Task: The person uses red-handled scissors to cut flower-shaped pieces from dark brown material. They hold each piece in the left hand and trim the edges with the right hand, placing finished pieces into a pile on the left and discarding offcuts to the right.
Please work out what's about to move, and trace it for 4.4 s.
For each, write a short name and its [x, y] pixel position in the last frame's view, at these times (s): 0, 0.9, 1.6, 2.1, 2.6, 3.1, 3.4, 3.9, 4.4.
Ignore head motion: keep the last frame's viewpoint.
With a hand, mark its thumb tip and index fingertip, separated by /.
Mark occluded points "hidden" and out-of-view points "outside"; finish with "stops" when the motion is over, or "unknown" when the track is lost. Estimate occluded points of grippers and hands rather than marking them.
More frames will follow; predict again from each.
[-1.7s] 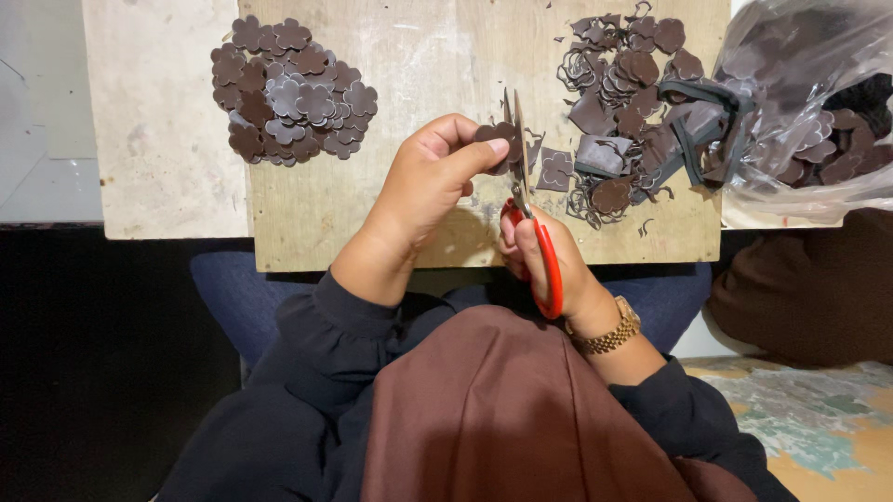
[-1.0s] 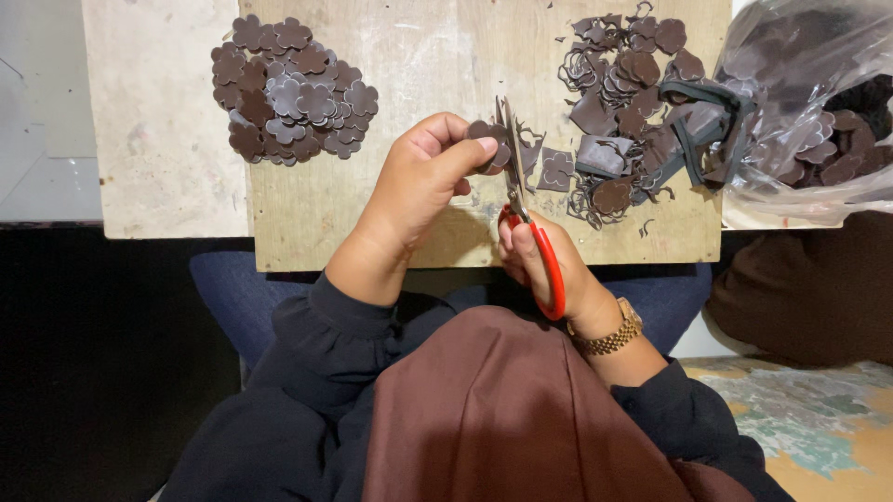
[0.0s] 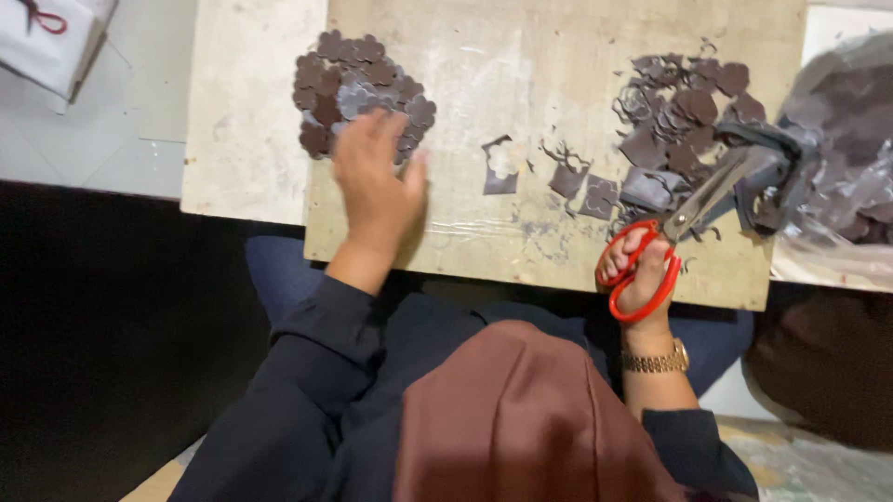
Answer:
red-handled scissors: [673, 230] [674, 223] [675, 227] [686, 225] [683, 225] [683, 225] [680, 225] [677, 225] [626, 200]
brown piece with traced flower outline: [599, 197] [599, 197] [599, 197] [598, 189] [603, 190] [603, 167] [603, 153] [633, 149] [618, 104]
small brown offcut: [500, 180] [564, 218] [573, 214] [582, 210] stops
left hand: [427, 150]/[401, 106] [579, 227]/[554, 152] [591, 172]/[594, 143] [592, 179]/[597, 164] [599, 203]/[627, 153] [617, 194]/[627, 178] [602, 150]/[611, 122] [637, 139]/[636, 113] [589, 110]/[589, 93]
right hand: [669, 237]/[630, 243] [662, 207]/[626, 221] [660, 204]/[629, 220] [666, 199]/[638, 217] [665, 199]/[637, 216] [661, 199]/[636, 216] [658, 202]/[633, 217] [647, 200]/[629, 219] [576, 198]/[597, 206]

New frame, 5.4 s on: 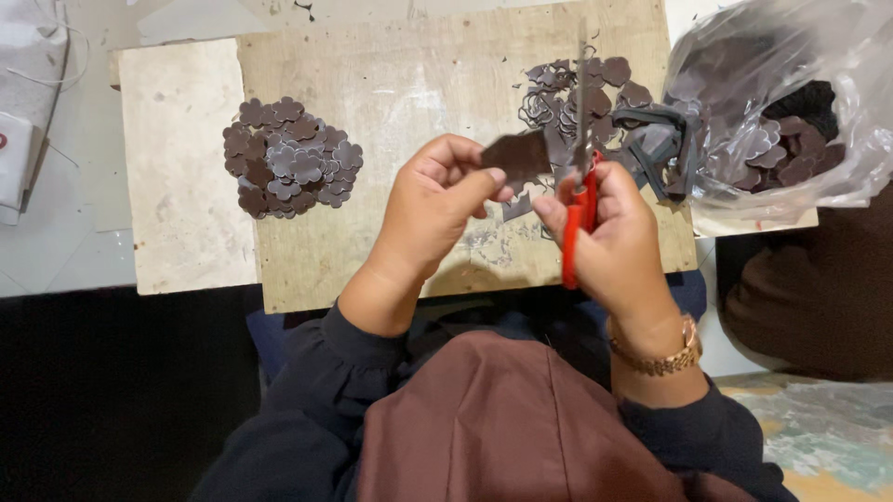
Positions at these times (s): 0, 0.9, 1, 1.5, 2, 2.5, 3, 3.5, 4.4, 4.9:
red-handled scissors: [580, 174] [535, 225] [535, 224] [533, 225] [531, 231] stops
brown piece with traced flower outline: [516, 158] [510, 142] [510, 142] [509, 143] [508, 149] [500, 154] [502, 160] [503, 168] [503, 176] [511, 186]
left hand: [495, 173]/[489, 162] [504, 163]/[489, 165] [502, 165]/[487, 165] [502, 166]/[487, 170] [491, 169]/[477, 171] [491, 168]/[478, 164] [496, 172]/[479, 169] [504, 179]/[498, 170] [502, 178]/[503, 179] [505, 185]/[503, 179]
right hand: [541, 208]/[564, 189] [541, 252]/[504, 239] [540, 250]/[504, 241] [533, 247]/[505, 246] [529, 254]/[509, 257] [525, 258]/[510, 265] [531, 257]/[510, 263] [537, 264]/[498, 250] [556, 268]/[493, 243] [552, 267]/[493, 245]

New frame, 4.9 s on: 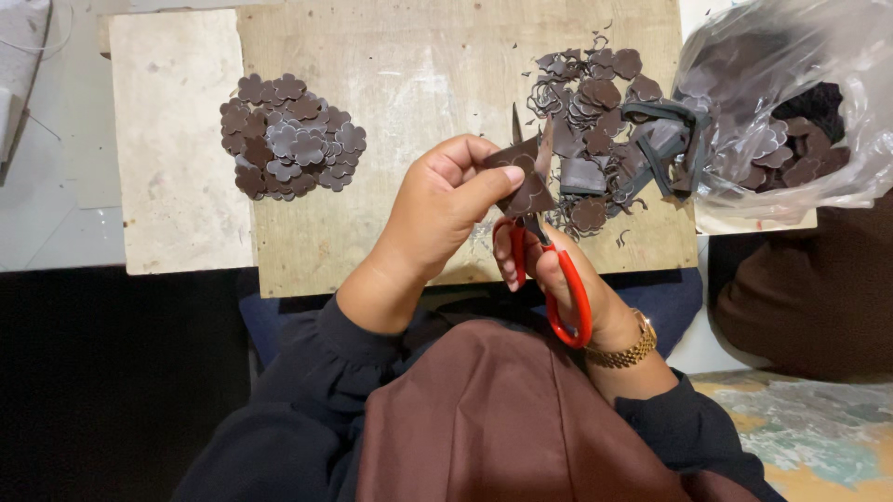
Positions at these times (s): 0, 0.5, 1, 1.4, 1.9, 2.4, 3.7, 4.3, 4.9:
red-handled scissors: [534, 227] [534, 227] [533, 225] [528, 222] [522, 221] stops
brown piece with traced flower outline: [519, 176] [520, 165] [512, 167] [501, 166] [489, 165] [477, 159] [479, 166] [473, 159] [482, 154]
left hand: [511, 175]/[510, 169] [509, 165]/[505, 163] [503, 161]/[497, 159] [492, 156]/[493, 154] [483, 152]/[485, 152] [475, 144]/[479, 143] [492, 163]/[484, 148] [486, 166]/[477, 143] [491, 159]/[489, 167]
right hand: [558, 259]/[495, 235] [537, 246]/[500, 227] [529, 248]/[508, 254] [524, 249]/[511, 260] [509, 244]/[509, 264] [506, 243]/[510, 266] [516, 244]/[507, 256] [516, 241]/[516, 263] [520, 241]/[508, 256]

